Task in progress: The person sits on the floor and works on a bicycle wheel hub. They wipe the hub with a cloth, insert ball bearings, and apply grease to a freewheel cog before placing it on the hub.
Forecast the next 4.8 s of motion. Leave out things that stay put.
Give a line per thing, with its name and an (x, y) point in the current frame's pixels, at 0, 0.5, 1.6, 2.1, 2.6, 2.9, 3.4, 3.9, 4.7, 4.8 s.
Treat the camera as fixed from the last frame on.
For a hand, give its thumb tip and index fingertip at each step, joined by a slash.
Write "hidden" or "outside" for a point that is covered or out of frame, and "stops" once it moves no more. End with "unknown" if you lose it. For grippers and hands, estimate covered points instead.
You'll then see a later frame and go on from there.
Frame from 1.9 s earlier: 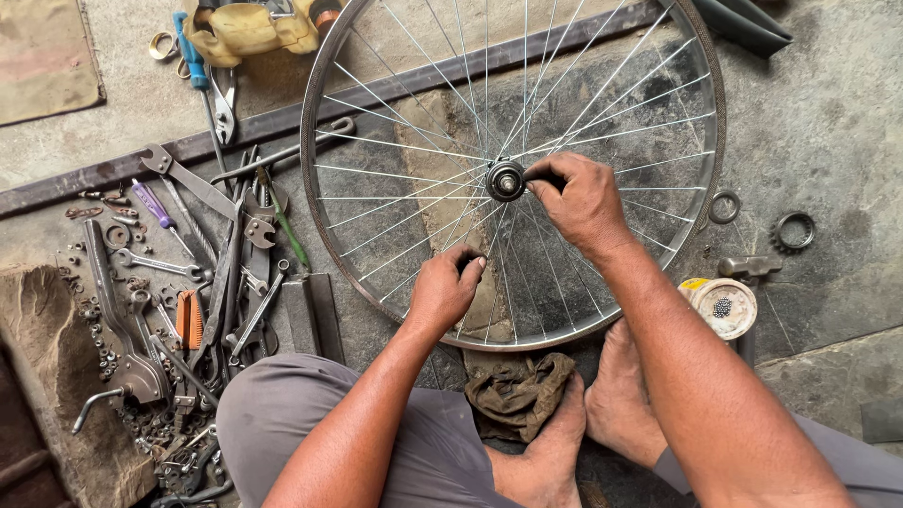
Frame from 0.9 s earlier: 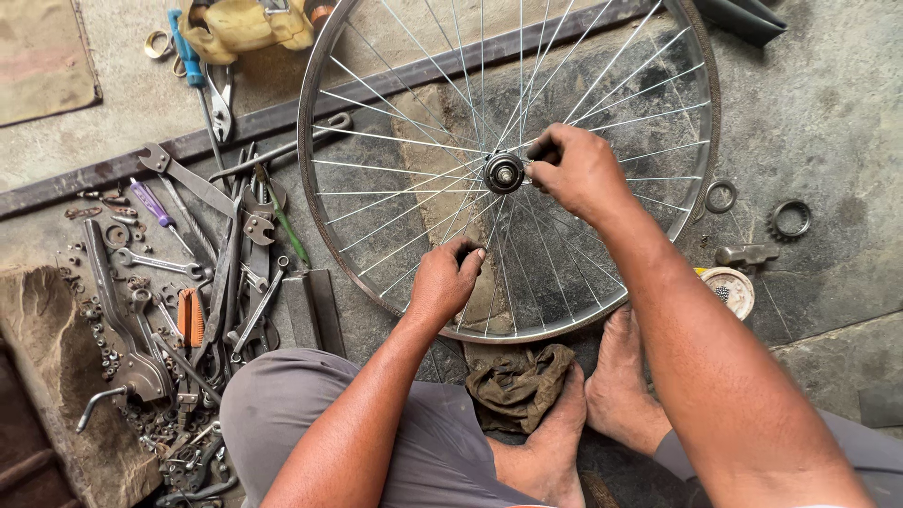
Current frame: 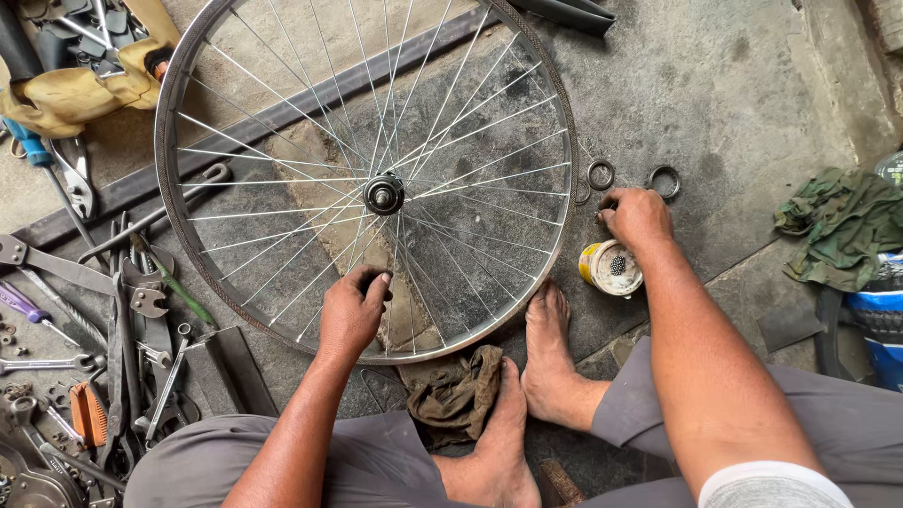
left hand: (386, 275)/(388, 277) (389, 275)/(389, 277) (391, 278)/(391, 275) (371, 262)/(379, 255) (370, 257)/(371, 256) (346, 232)/(341, 228) (358, 201)/(354, 204) (361, 198)/(361, 195) stops
right hand: (603, 215)/(606, 201) (611, 201)/(613, 195) (614, 180)/(624, 173) (380, 253)/(382, 244) (385, 262)/(380, 253) (409, 212)/(406, 203) (411, 215)/(408, 209) (411, 213)/(411, 208) (406, 194)/(404, 177) (407, 193)/(402, 178)

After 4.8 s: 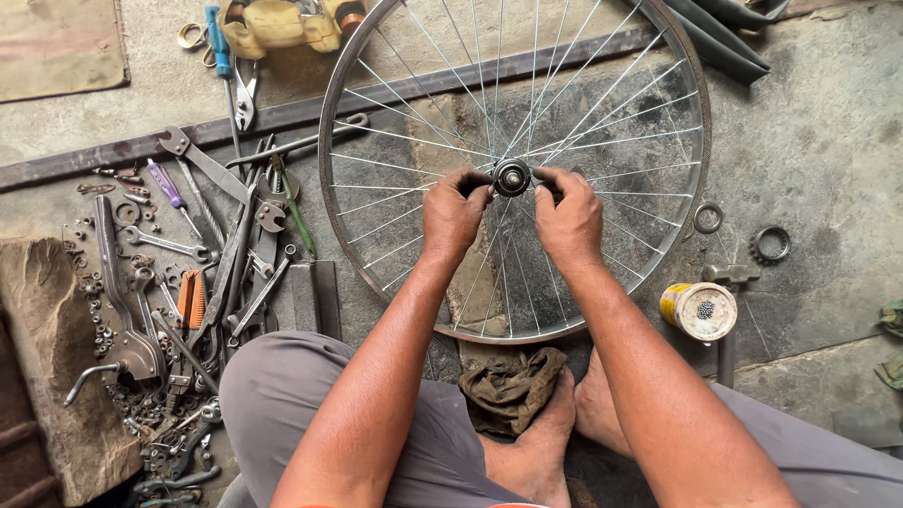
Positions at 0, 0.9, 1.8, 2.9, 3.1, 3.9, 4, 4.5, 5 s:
left hand: (488, 185)/(491, 182) (483, 188)/(479, 184) (476, 246)/(469, 239) stops
right hand: (541, 188)/(539, 173) (752, 223)/(756, 221) (768, 196)/(777, 190) (603, 200)/(607, 170) (578, 194)/(580, 179) (542, 176)/(543, 167) (543, 176)/(543, 167) (534, 178)/(541, 168) (533, 174)/(538, 167)

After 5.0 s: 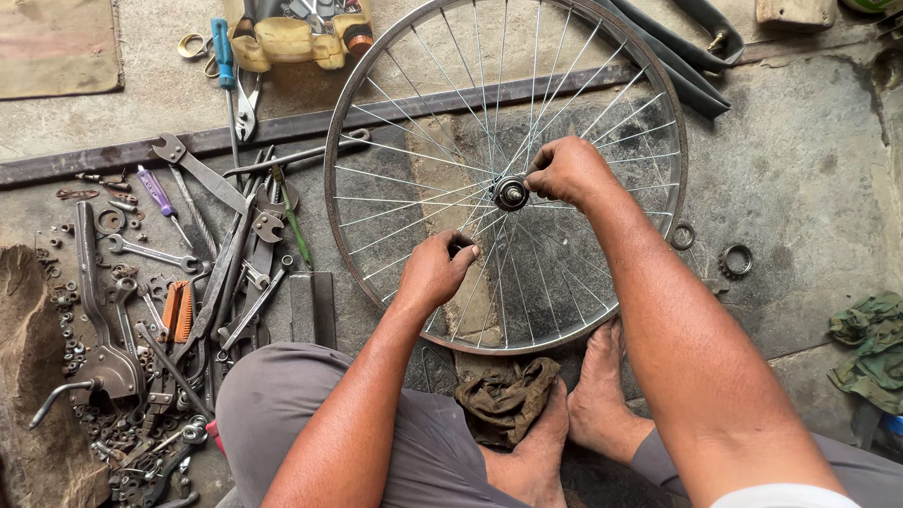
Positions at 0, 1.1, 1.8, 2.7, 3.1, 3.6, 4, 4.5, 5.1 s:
right hand: (527, 186)/(531, 180) (534, 188)/(537, 184) (530, 190)/(534, 184) (537, 202)/(535, 197) (539, 201)/(537, 198) (531, 193)/(537, 197) (536, 194)/(536, 194) stops

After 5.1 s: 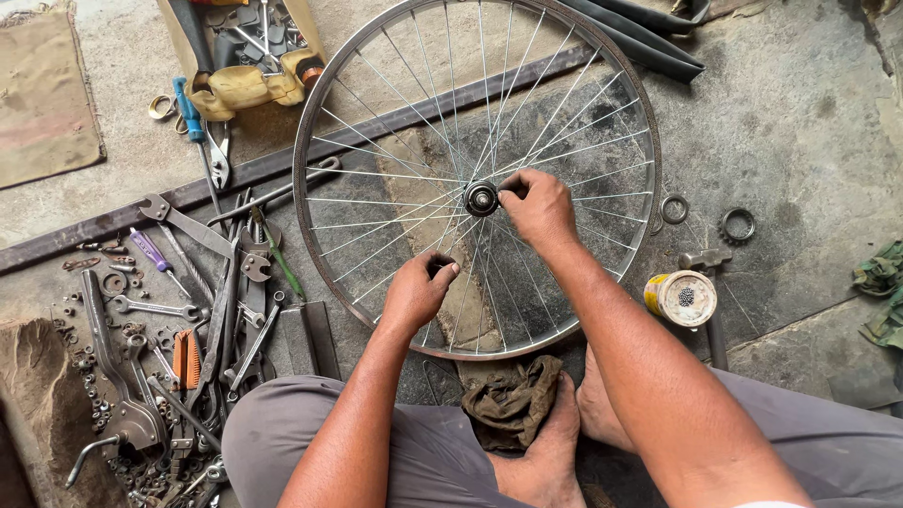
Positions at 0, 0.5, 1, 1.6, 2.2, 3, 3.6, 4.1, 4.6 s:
left hand: (456, 267)/(449, 266) (457, 268)/(450, 268) (457, 269)/(448, 267) (457, 269)/(448, 267) (456, 267)/(449, 267) (456, 269)/(449, 268) (455, 265)/(448, 266) (473, 266)/(468, 260) (503, 273)/(505, 249)
right hand: (503, 197)/(506, 192) (502, 195)/(501, 188) (504, 199)/(500, 190) (504, 195)/(502, 191) (502, 196)/(502, 189) (687, 205)/(691, 196) (678, 249)/(674, 237) (658, 219)/(662, 206) (520, 260)/(513, 252)

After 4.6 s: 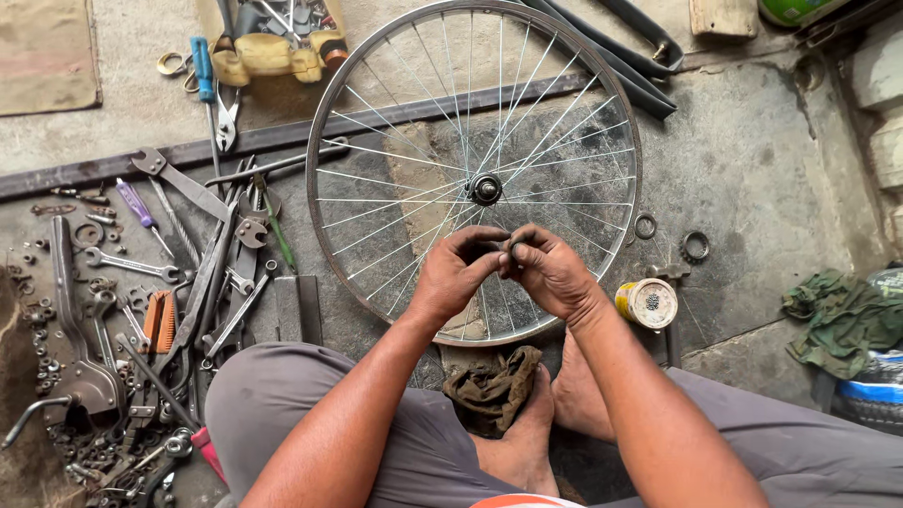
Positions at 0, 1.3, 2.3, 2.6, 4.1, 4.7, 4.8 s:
left hand: (505, 258)/(508, 237) (497, 253)/(494, 241) (502, 269)/(496, 260) (502, 270)/(496, 262) (487, 250)/(488, 240) (483, 245)/(484, 241) (478, 244)/(478, 241)
right hand: (521, 248)/(514, 241) (518, 243)/(509, 249) (511, 251)/(505, 259) (510, 251)/(503, 260) (502, 234)/(497, 247) (494, 241)/(496, 250) (494, 244)/(497, 244)

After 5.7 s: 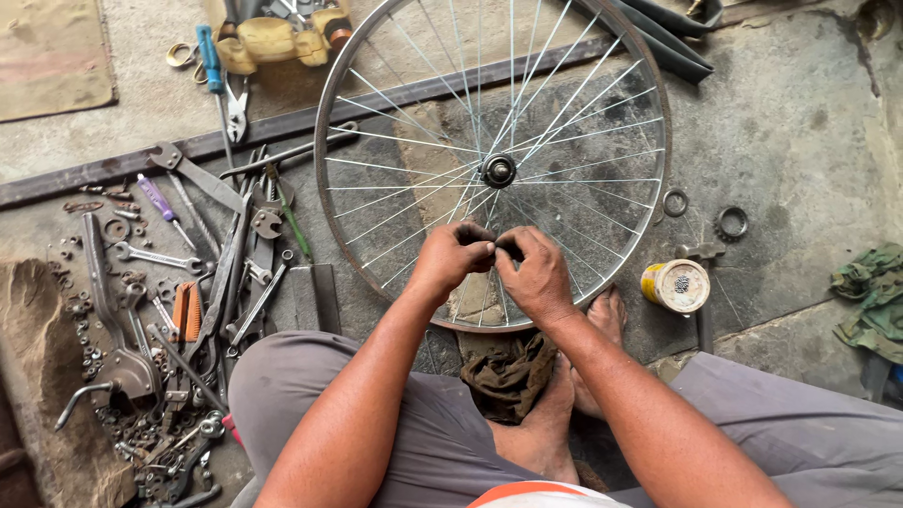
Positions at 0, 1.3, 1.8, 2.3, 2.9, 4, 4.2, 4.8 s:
dirty brown cloth: (508, 375) (508, 375) (518, 366) (499, 397) (538, 384) (556, 381) (545, 382) (549, 388)
dark toothed freewheel cog: (731, 222) (731, 222) (731, 222) (731, 222) (724, 226) (601, 339) (594, 339) (605, 343)
left hand: (491, 245)/(493, 242) (468, 249)/(463, 247) (501, 384)/(494, 367) (497, 369)/(490, 361) (536, 359)/(529, 342) (557, 290)/(576, 313) (553, 294)/(576, 307) (572, 306)/(586, 317)
right hand: (500, 253)/(504, 247) (648, 234)/(648, 226) (691, 220)/(691, 212) (740, 276)/(746, 270) (685, 229)/(717, 207) (605, 328)/(609, 299) (684, 282)/(689, 275) (658, 280)/(663, 273)

